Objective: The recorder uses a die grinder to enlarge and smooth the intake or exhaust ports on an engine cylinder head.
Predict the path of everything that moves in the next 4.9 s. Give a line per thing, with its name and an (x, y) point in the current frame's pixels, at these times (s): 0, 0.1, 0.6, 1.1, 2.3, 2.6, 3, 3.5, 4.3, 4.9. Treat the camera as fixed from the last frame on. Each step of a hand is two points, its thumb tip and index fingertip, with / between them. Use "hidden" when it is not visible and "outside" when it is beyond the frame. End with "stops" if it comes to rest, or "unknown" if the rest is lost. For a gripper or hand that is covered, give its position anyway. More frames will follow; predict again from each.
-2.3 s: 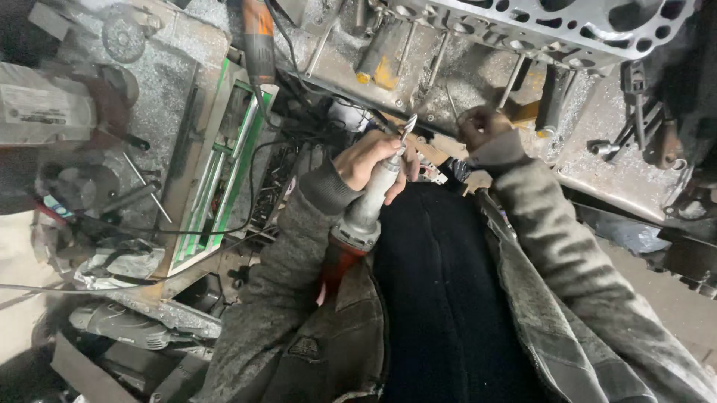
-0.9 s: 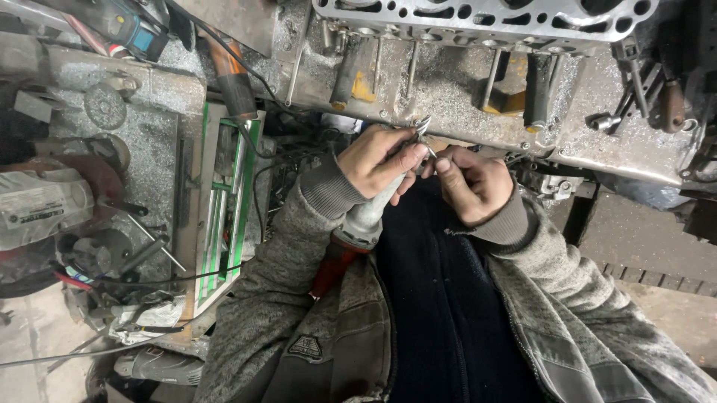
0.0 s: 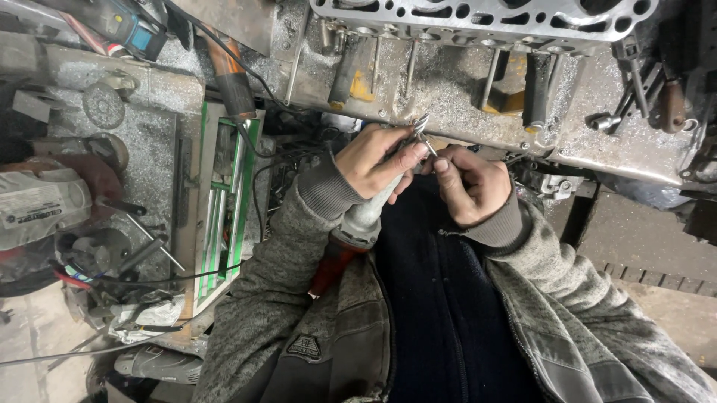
thin metal pick: (432, 151) (433, 149) (433, 150) (432, 145) (436, 149) (436, 149) (435, 150) (436, 134) stops
left hand: (426, 150)/(421, 164) (425, 151)/(422, 164) (427, 148)/(423, 161) (425, 138)/(413, 164) (426, 148)/(422, 156) (429, 151)/(417, 169) (429, 152)/(417, 174) (429, 140)/(418, 158) (415, 120)/(402, 149) (416, 137)/(404, 170)
right hand: (437, 161)/(430, 170) (438, 159)/(430, 169) (439, 161)/(435, 163) (435, 151)/(433, 151) (444, 161)/(443, 154) (443, 160)/(442, 152) (444, 163)/(440, 158) (441, 142)/(438, 139) (480, 105)/(473, 109) (450, 142)/(444, 131)

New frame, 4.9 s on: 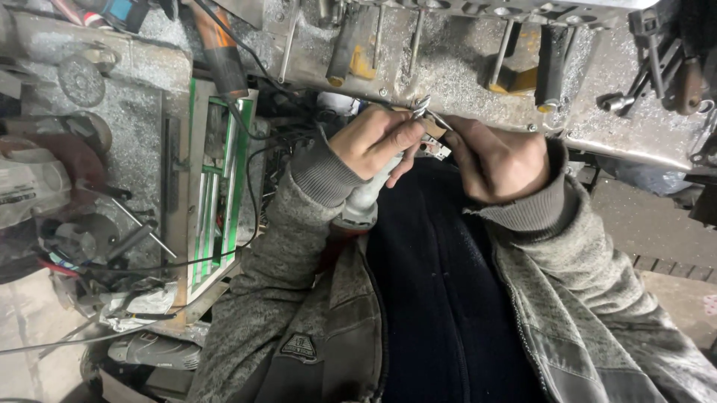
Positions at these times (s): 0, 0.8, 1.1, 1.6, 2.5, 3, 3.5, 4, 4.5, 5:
red and grey die grinder: (360, 208) (366, 214) (365, 219) (361, 212) (361, 212) (363, 221) (366, 221) (372, 224) (366, 217) (368, 219)
thin metal pick: (441, 122) (453, 115) (442, 115) (451, 122) (444, 122) (444, 121) (443, 109) (469, 149) (456, 134) (448, 139)
left hand: (421, 122)/(407, 157) (434, 121)/(424, 139) (425, 121)/(411, 141) (413, 137)/(425, 142) (432, 131)/(426, 139) (437, 129)/(426, 134) (435, 125)/(427, 140) (443, 142)/(434, 143) (432, 130)/(439, 145) (443, 145)/(438, 140)
right hand: (456, 127)/(450, 115) (465, 120)/(472, 130) (456, 115)/(458, 126) (464, 132)/(459, 145) (454, 130)/(453, 125) (456, 126)/(455, 125) (453, 118)/(450, 125) (479, 147)/(481, 161) (467, 138)/(469, 149) (460, 143)/(464, 153)

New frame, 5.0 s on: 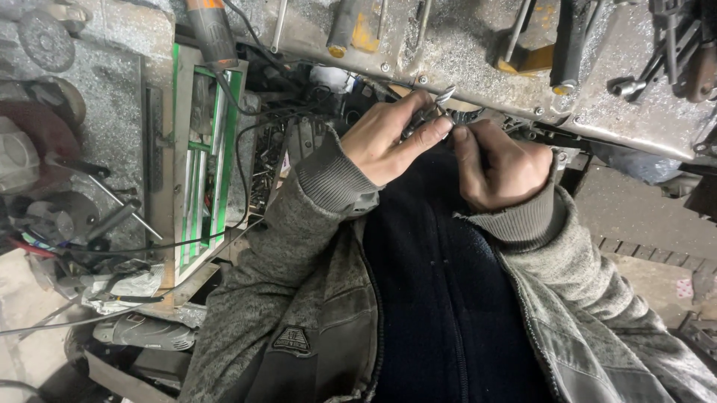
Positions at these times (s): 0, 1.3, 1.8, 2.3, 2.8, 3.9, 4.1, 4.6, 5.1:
thin metal pick: (450, 121) (448, 101) (448, 104) (450, 104) hidden (448, 100) (449, 100) (449, 105) (449, 109)
left hand: (445, 128)/(439, 122) (440, 110)/(419, 95) (443, 110)/(436, 116) (445, 110)/(434, 120) (436, 107)/(420, 124) (442, 106)/(425, 118) (442, 108)/(424, 118) (448, 120)/(440, 112) (444, 119)/(423, 121)
right hand: (463, 126)/(466, 136) (461, 110)/(462, 120) (457, 115)/(463, 126) (461, 113)/(462, 121) (478, 107)/(476, 125) (460, 109)/(465, 118) (464, 109)/(466, 121) (470, 113)/(472, 124) (462, 117)/(464, 128)

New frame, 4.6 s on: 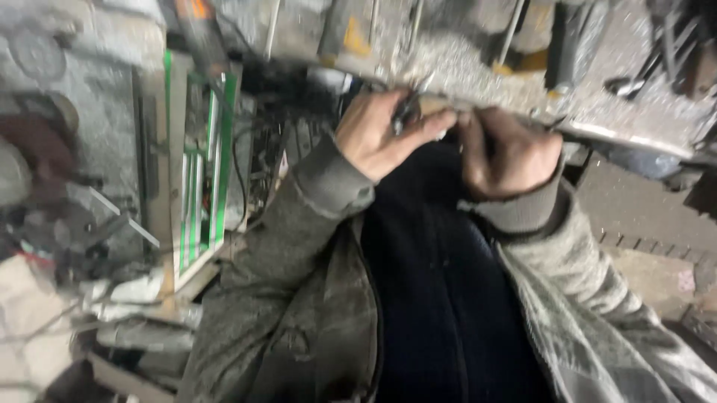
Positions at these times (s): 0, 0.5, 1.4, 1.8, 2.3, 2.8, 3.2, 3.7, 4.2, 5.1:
red and grey die grinder: (363, 200) (365, 201) (407, 113) (410, 112) (419, 99) (418, 97) (417, 96) (408, 103) (405, 104) (414, 97)
left hand: (449, 115)/(441, 106) (445, 113)/(423, 115) (438, 105)/(426, 118) (443, 107)/(426, 115) (442, 101)/(425, 109) (439, 97)/(416, 113) (440, 101)/(421, 112) (435, 99)/(425, 112) (435, 97)/(427, 107) (429, 96)/(422, 120)
right hand: (471, 107)/(473, 118) (463, 112)/(465, 122) (463, 109)/(467, 121) (464, 114)/(469, 115) (461, 106)/(463, 114) (452, 99)/(456, 113) (451, 105)/(445, 130) (465, 110)/(462, 114) (465, 112)/(460, 118) (451, 111)/(450, 118)

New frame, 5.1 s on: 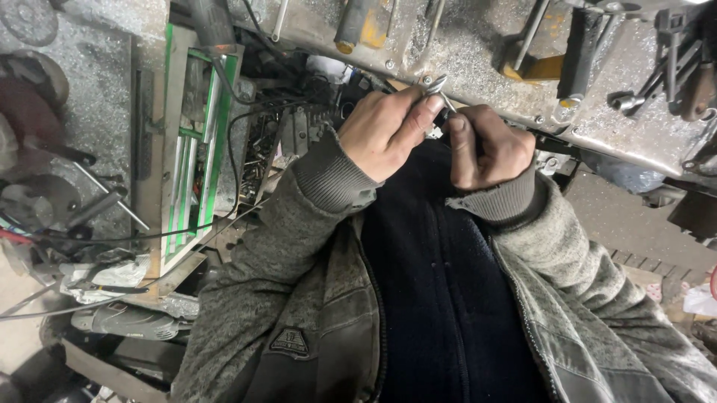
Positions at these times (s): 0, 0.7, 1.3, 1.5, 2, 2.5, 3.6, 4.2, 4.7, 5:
red and grey die grinder: (421, 96) (409, 114) (412, 113) (417, 110) (421, 106) (418, 105) (410, 108) (408, 113) stops
left hand: (437, 96)/(427, 121) (446, 115)/(432, 117) (449, 114)/(426, 117) (448, 111)/(429, 112) (449, 108)/(433, 117) (447, 106)/(433, 113) (435, 104)/(428, 113) (444, 113)/(424, 120) (445, 115)/(432, 125) (444, 121)/(417, 145)

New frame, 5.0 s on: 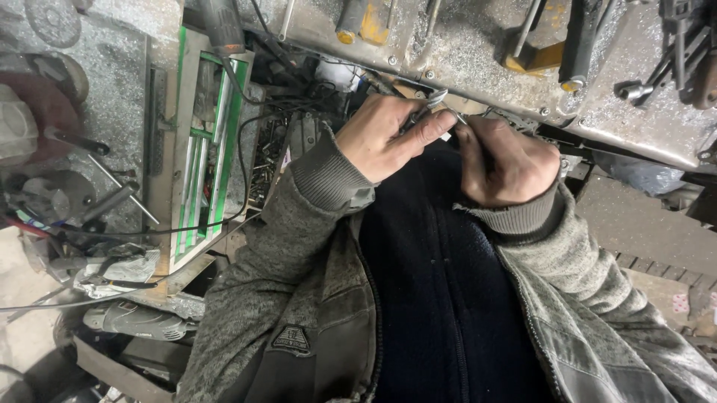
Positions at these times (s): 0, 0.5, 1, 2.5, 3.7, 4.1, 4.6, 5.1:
red and grey die grinder: (416, 115) (416, 118) (420, 116) (425, 115) (319, 192) (316, 174) (325, 205) (329, 208)
thin metal pick: (460, 119) (461, 118) (461, 118) (461, 118) hidden hidden (464, 91) (467, 102)
left hand: (448, 122)/(421, 146) (451, 122)/(429, 142) (452, 120)/(428, 143) (455, 126)/(438, 123) (438, 2)/outside outside/(386, 7) (404, 64)/(408, 117) (416, 88)/(432, 139)
right hand: (468, 124)/(470, 127) (472, 118)/(467, 127) (466, 120)/(466, 127) (474, 127)/(473, 135) (335, 111)/(327, 108) (352, 140)/(333, 149) (476, 109)/(461, 124) (482, 118)/(476, 119)

